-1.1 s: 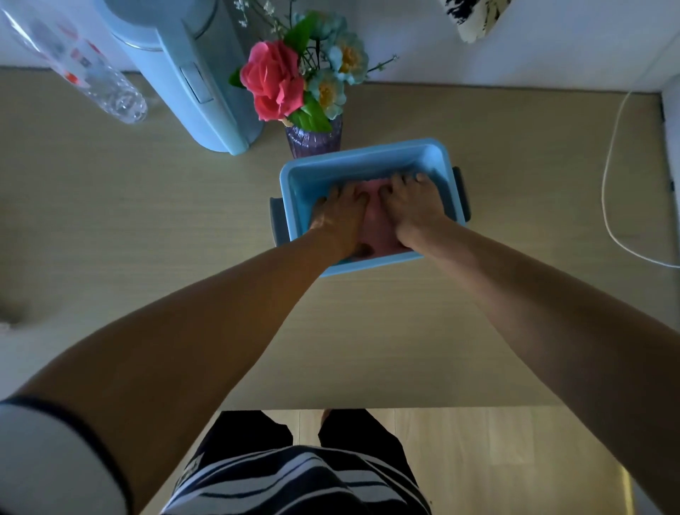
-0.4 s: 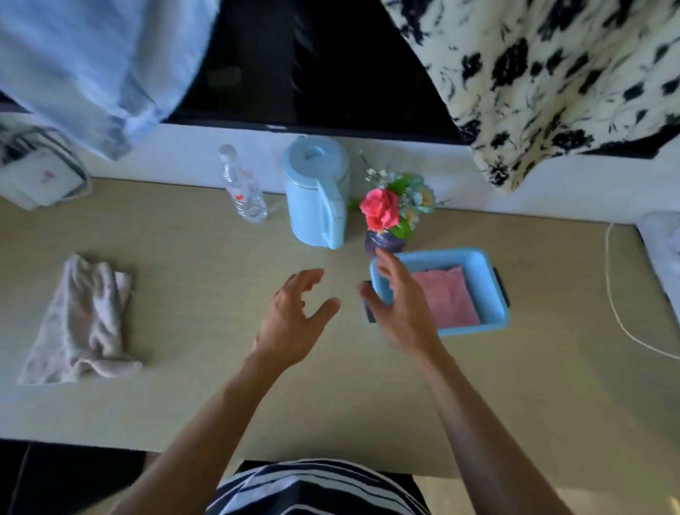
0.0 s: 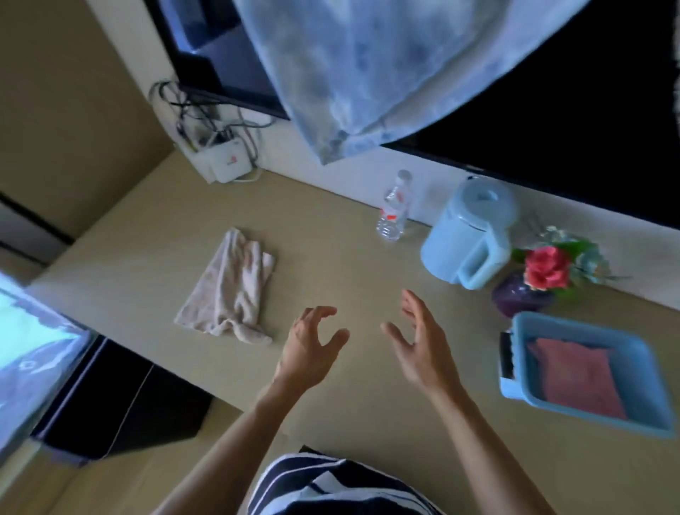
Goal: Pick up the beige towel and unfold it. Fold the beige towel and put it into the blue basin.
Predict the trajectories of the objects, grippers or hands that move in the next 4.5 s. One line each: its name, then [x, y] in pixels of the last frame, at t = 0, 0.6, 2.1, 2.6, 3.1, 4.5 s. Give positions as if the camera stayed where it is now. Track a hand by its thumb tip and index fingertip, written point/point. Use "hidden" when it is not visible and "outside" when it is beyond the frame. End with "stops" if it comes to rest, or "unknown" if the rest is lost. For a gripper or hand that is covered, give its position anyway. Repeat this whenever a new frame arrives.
beige towel: [229, 289] [227, 287] [347, 280] [375, 302] [392, 297] [371, 356]
left hand: [345, 331]/[335, 312] [256, 345]/[256, 327] [341, 227]/[338, 235] [330, 230]/[320, 240] [318, 280]/[318, 275] [330, 321]/[330, 297]
right hand: [384, 324]/[406, 289] [336, 330]/[352, 298] [421, 309]/[413, 307] [462, 304]/[459, 299] [462, 334]/[463, 331] [437, 378]/[458, 368]

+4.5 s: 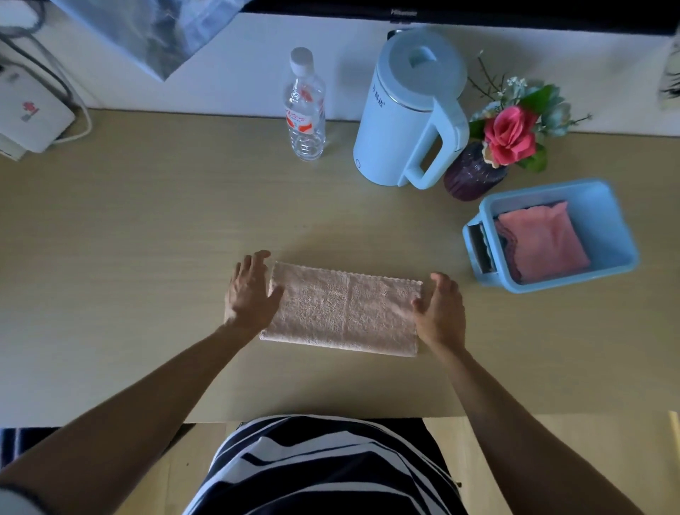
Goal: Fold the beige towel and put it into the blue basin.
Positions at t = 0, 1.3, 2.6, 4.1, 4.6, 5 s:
beige towel: [342, 309] [348, 298] [347, 303] [363, 311] [496, 247] [611, 236]
left hand: [280, 286]/[268, 258] [313, 378]/[333, 336] [320, 311]/[313, 290] [347, 300]/[342, 297] [493, 250]/[483, 223] [572, 244]/[584, 214]
right hand: [415, 298]/[432, 279] [374, 358]/[365, 347] [379, 294]/[381, 305] [379, 333]/[406, 287] [517, 270]/[538, 232] [646, 240]/[639, 206]

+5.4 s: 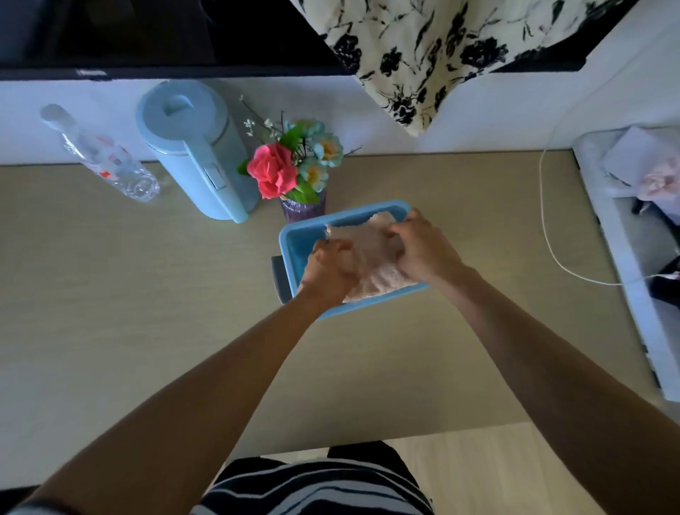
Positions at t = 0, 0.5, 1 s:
left hand: [357, 277]/[352, 246] [359, 281]/[351, 247] [361, 290]/[353, 249]
right hand: [404, 248]/[387, 233] [396, 262]/[387, 250] [392, 262]/[379, 248]

